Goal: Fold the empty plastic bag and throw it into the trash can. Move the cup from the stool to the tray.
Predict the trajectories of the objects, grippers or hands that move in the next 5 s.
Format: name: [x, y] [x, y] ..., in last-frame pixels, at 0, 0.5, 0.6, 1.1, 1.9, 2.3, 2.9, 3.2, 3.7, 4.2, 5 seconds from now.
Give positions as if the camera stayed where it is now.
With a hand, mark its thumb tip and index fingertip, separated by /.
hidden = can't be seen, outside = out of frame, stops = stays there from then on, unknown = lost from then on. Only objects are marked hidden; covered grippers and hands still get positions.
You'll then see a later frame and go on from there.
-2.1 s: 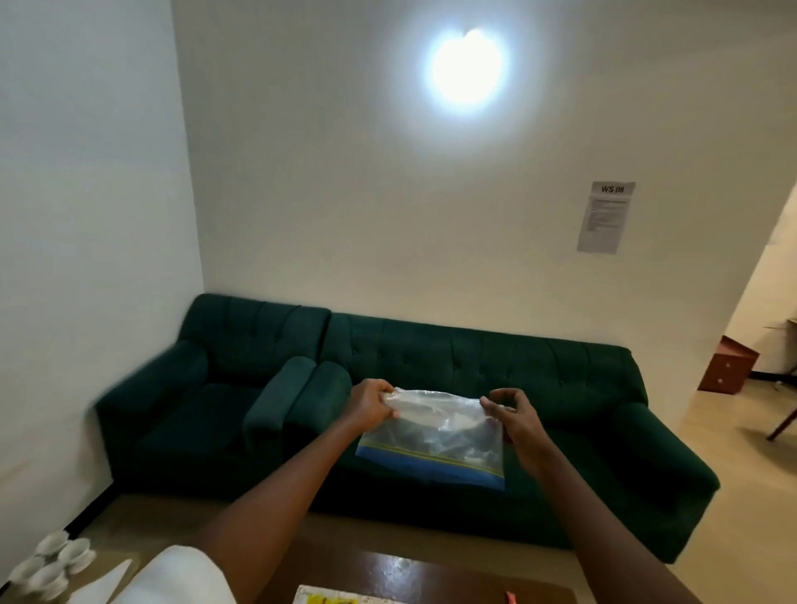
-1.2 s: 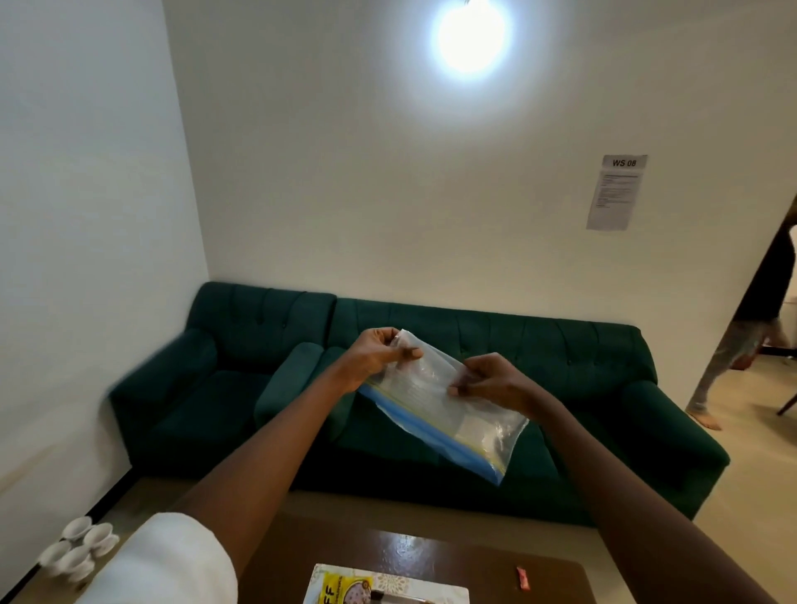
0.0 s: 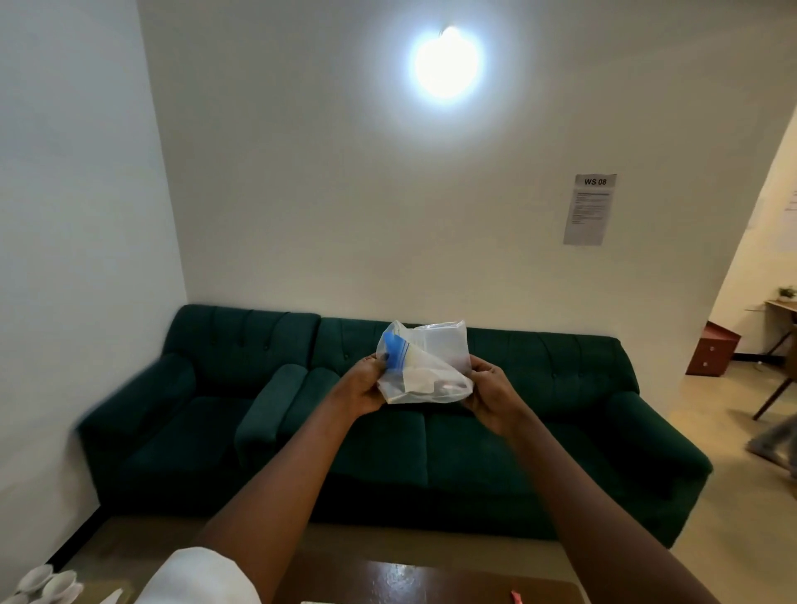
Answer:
clear zip bag with blue seal: [425, 364] [435, 355] [434, 363] [434, 371] outside outside outside outside hidden hidden hidden
left hand: [396, 361]/[409, 358] [391, 312]/[410, 353] [400, 307]/[414, 348] [414, 380]/[413, 376] outside outside outside outside outside [383, 503]/[364, 458] [38, 465]/[12, 434]
right hand: [456, 376]/[444, 363] [479, 380]/[453, 362] [482, 384]/[452, 369] [482, 377]/[475, 367] outside outside outside outside outside [413, 493]/[428, 449] [109, 422]/[130, 396]

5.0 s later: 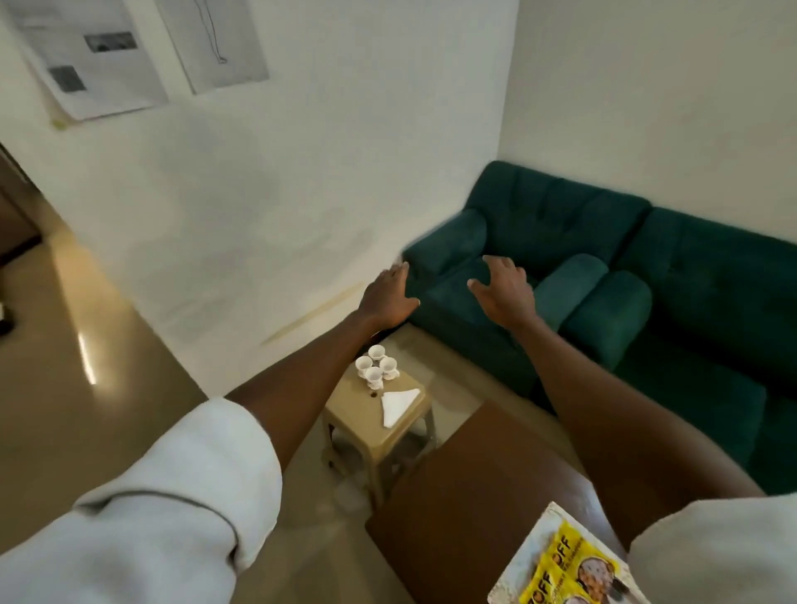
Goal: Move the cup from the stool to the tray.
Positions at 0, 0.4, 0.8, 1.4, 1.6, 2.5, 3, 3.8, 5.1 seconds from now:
small white cup: [374, 376] [374, 376] [374, 376] hidden hidden [435, 349] [713, 353] outside [631, 594]
small white cup: [389, 366] [389, 366] [389, 366] [385, 365] [383, 365] [446, 346] [745, 357] outside outside
left hand: [417, 300]/[402, 263] [381, 349]/[372, 340] [375, 376]/[363, 371] [384, 371]/[373, 357] [383, 371]/[373, 356] [446, 355]/[442, 344] [722, 367]/[720, 344] outside outside/[645, 553]
right hand: [471, 282]/[489, 258] [405, 335]/[413, 322] [390, 379]/[397, 362] [386, 377]/[381, 355] [383, 377]/[380, 355] [443, 356]/[453, 338] [716, 364]/[757, 352] outside outside/[702, 591]

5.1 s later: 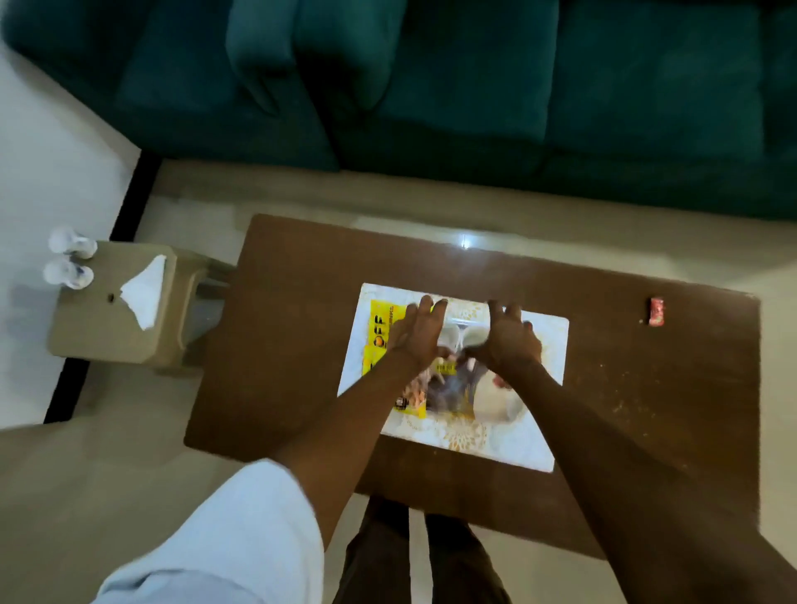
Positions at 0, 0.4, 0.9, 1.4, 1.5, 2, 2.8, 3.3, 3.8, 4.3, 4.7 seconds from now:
small white cup: [66, 273] [66, 273] [66, 273] [66, 273] [66, 273] [66, 273] [61, 272] [20, 277] outside hidden hidden
small white cup: [71, 243] [71, 243] [71, 243] [71, 243] [71, 243] [71, 243] [65, 256] [46, 256] outside hidden hidden
left hand: [446, 350]/[438, 297] [262, 80]/outside unknown
right hand: [464, 350]/[493, 299] [280, 52]/outside unknown

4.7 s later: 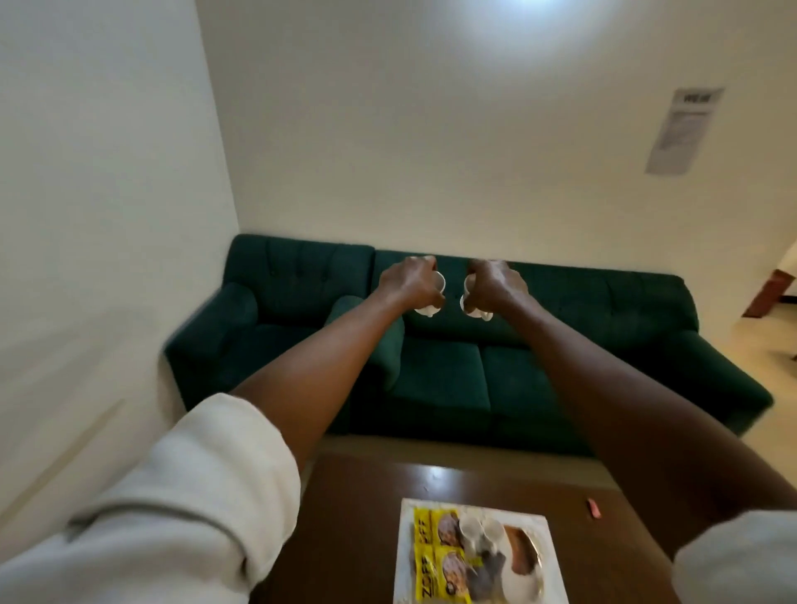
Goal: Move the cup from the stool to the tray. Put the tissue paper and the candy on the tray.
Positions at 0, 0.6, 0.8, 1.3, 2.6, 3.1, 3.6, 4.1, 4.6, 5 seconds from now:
small white cup: [431, 293] [512, 412] [495, 492] [477, 563] stops
small white cup: [476, 296] [535, 424] [514, 493] [493, 557] [495, 566] stops
left hand: [444, 304]/[432, 279] [523, 421]/[506, 401] [507, 502]/[489, 479] [488, 572]/[474, 542] [481, 517]/[463, 483] [439, 327]/[410, 298] [224, 283]/[183, 259] [179, 387]/[149, 389] [204, 511]/[202, 501] [219, 529]/[216, 520]
right hand: [468, 307]/[471, 279] [535, 436]/[537, 416] [514, 503]/[517, 487] [490, 560]/[492, 538] [490, 519]/[506, 496] [436, 316]/[446, 286] [270, 276]/[287, 234] [189, 372]/[206, 337] [226, 494]/[244, 486] [226, 516]/[242, 513]

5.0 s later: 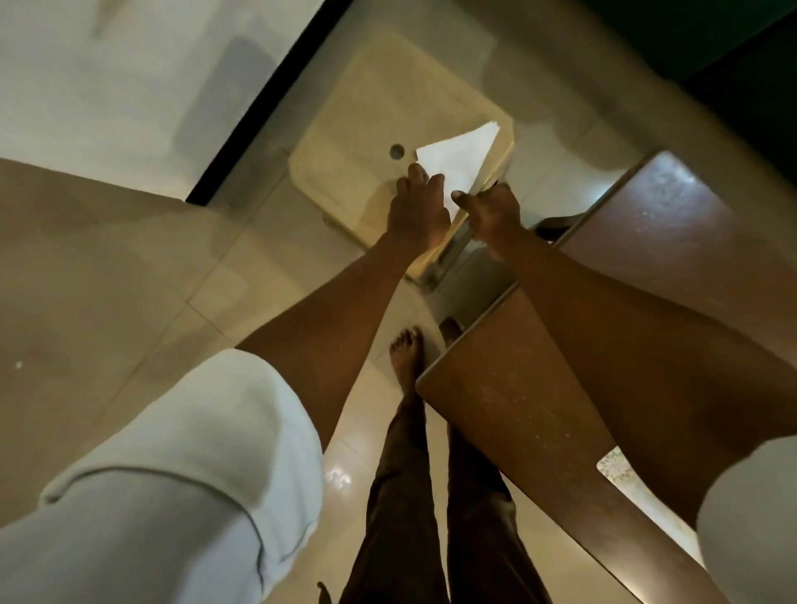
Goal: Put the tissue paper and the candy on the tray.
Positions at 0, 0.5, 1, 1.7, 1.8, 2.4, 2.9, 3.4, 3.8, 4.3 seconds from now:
folded white tissue paper: [457, 162] [464, 182] [484, 182] hidden hidden hidden outside outside outside outside
left hand: [437, 208]/[435, 183] [447, 226]/[447, 203] [443, 209]/[430, 191] unknown
right hand: [453, 194]/[474, 194] [463, 199]/[475, 205] [479, 192]/[491, 194] unknown

